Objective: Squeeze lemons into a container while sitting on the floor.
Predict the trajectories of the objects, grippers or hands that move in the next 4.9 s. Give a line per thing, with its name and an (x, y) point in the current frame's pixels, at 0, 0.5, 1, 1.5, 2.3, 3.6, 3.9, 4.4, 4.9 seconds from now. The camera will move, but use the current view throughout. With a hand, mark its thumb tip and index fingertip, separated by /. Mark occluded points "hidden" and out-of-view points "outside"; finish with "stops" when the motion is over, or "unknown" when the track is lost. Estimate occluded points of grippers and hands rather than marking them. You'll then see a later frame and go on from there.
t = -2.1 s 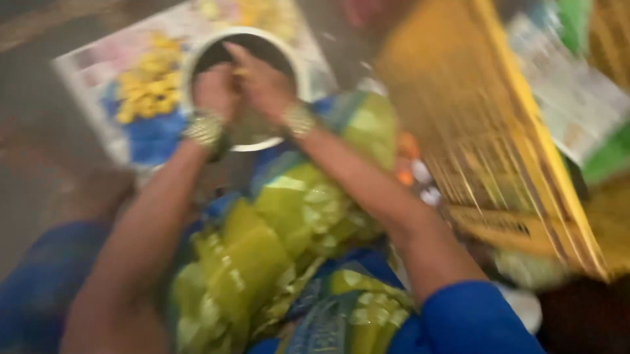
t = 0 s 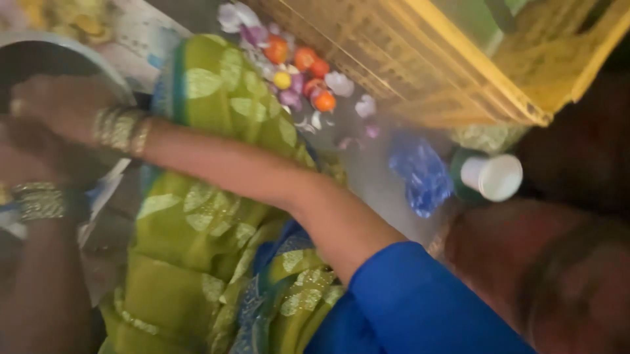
yellow lemon half: hidden (27, 121) (28, 114) (38, 98) (67, 85) (54, 87) (56, 74) (60, 54) (63, 35)
left hand: (39, 131)/(34, 141) (37, 121)/(40, 131) (40, 119)/(43, 122) (42, 114)/(38, 111) (56, 97)/(40, 82) (69, 95)/(57, 93) (69, 75)/(61, 71) (68, 66)/(65, 57) (66, 54)/(65, 47)
right hand: (30, 112)/(34, 105) (38, 120)/(6, 108) (27, 118)/(12, 109) (45, 95)/(51, 88) (41, 68)/(37, 73) (71, 97)/(69, 90) (76, 81)/(82, 71) (59, 72)/(40, 70) (80, 36)/(104, 33)

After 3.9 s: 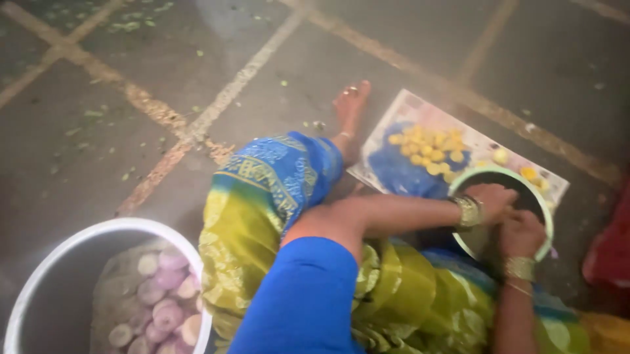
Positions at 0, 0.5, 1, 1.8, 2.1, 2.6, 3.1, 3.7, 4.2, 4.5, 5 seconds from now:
yellow lemon half: (521, 207) (528, 208) (535, 208) (529, 210) (526, 211) (530, 204) (528, 209) (517, 144) hidden hidden hidden
left hand: (514, 209)/(510, 202) (524, 213)/(525, 209) (525, 209)/(525, 207) (516, 214)/(529, 205) (515, 210)/(511, 204) (512, 213)/(523, 207) (516, 209)/(519, 204) (513, 150)/(517, 140) (483, 145)/(482, 148) (528, 177)/(518, 180) (515, 219)/(514, 216)
right hand: (508, 210)/(513, 214) (531, 214)/(532, 206) (535, 217)/(534, 227) (519, 213)/(523, 225) (525, 215)/(524, 227) (523, 212)/(524, 214) (529, 213)/(533, 209) (529, 225)/(537, 216) (523, 230)/(527, 218) (528, 222)/(531, 213) (522, 222)/(524, 214)

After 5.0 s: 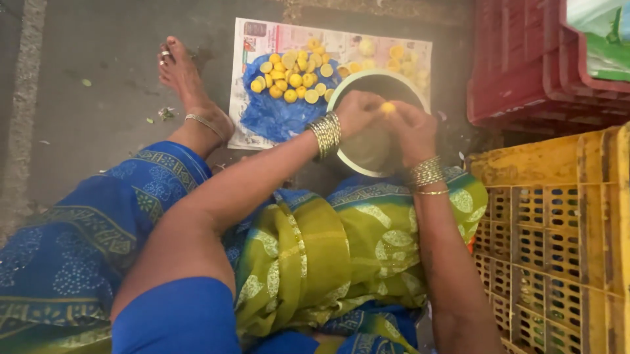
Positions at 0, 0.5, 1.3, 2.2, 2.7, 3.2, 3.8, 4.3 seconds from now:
yellow lemon half: (388, 108) (378, 111) (380, 105) (396, 105) (395, 106) (394, 107) (407, 119) hidden
left hand: (386, 113)/(386, 108) (377, 110)/(374, 107) (378, 110)/(374, 110) (383, 116)/(378, 108) (387, 120)/(380, 120) (384, 116)/(379, 111) (392, 87)/(382, 77) (319, 107)/(327, 100)
right hand: (390, 114)/(390, 104) (379, 113)/(383, 113) (378, 108)/(383, 107) (395, 107)/(399, 116) (388, 110)/(390, 111) (395, 109)/(399, 119) (410, 121)/(408, 116) (397, 131)/(391, 135)

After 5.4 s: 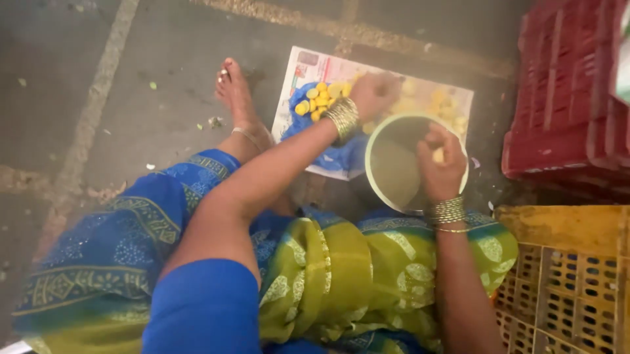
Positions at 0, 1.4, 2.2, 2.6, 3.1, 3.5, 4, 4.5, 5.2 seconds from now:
yellow lemon half: (438, 155) (415, 138) (411, 128) (409, 123) (405, 127) (408, 125) (410, 127) (412, 128) (416, 126)
left hand: (395, 98)/(390, 94) (411, 138)/(406, 138) (409, 141)/(409, 138) (409, 133)/(406, 126) (401, 131)/(392, 130) (407, 130)/(407, 129) (399, 133)/(404, 124) (400, 131)/(404, 121) (407, 131)/(407, 126)
right hand: (424, 142)/(431, 135) (412, 145)/(417, 147) (422, 141)/(420, 132) (407, 136)/(414, 131) (408, 132)/(410, 134) (406, 128)/(412, 120) (393, 130)/(396, 128) (414, 133)/(413, 126) (416, 132)/(420, 136)

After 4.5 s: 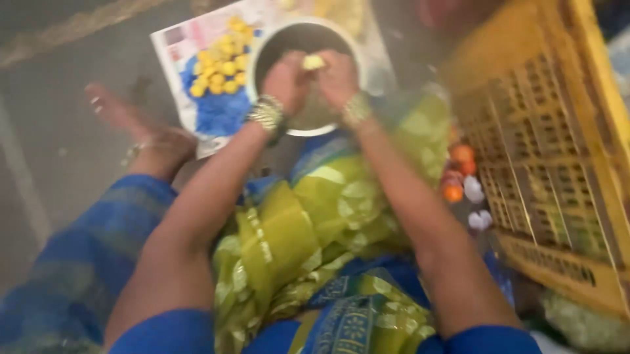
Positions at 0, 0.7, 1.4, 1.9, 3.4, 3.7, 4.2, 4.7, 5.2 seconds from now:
yellow lemon half: (313, 62) (314, 58) (340, 57) (324, 56) hidden hidden hidden hidden hidden
yellow lemon half: hidden hidden hidden (237, 70) (315, 67) (316, 69) (316, 67) (315, 65) (314, 59)
left hand: (304, 72)/(302, 60) (309, 69)/(306, 63) (263, 14)/(256, 7) (243, 88)/(243, 69) (316, 70)/(309, 70) (312, 72)/(306, 69) (309, 68)/(307, 66) (317, 66)/(317, 63) (306, 69)/(304, 68)
right hand: (319, 66)/(314, 60) (316, 65)/(324, 67) (339, 60)/(337, 60) (320, 59)/(320, 62) (317, 71)/(322, 65) (319, 73)/(327, 71) (316, 80)/(317, 73) (309, 66)/(314, 60) (318, 66)/(325, 72)

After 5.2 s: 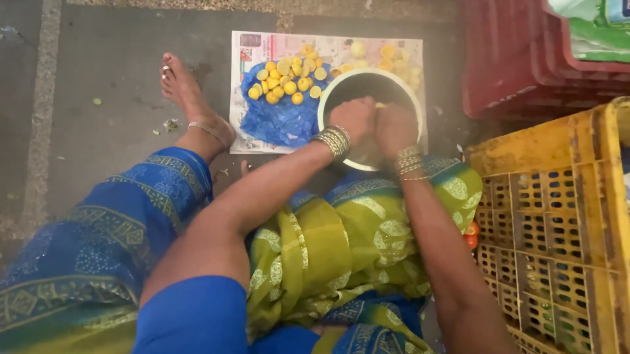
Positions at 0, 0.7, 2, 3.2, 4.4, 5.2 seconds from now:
yellow lemon half: (379, 105) hidden (391, 101) (421, 84) hidden hidden
left hand: (371, 111)/(368, 110) (370, 112)/(368, 111) (377, 108)/(380, 96) (305, 112)/(309, 100) (321, 104)/(317, 92) (373, 113)/(368, 110)
right hand: (379, 112)/(382, 119) (381, 105)/(381, 109) (395, 105)/(397, 98) (426, 76)/(426, 74) (415, 88)/(414, 82) (376, 108)/(374, 100)

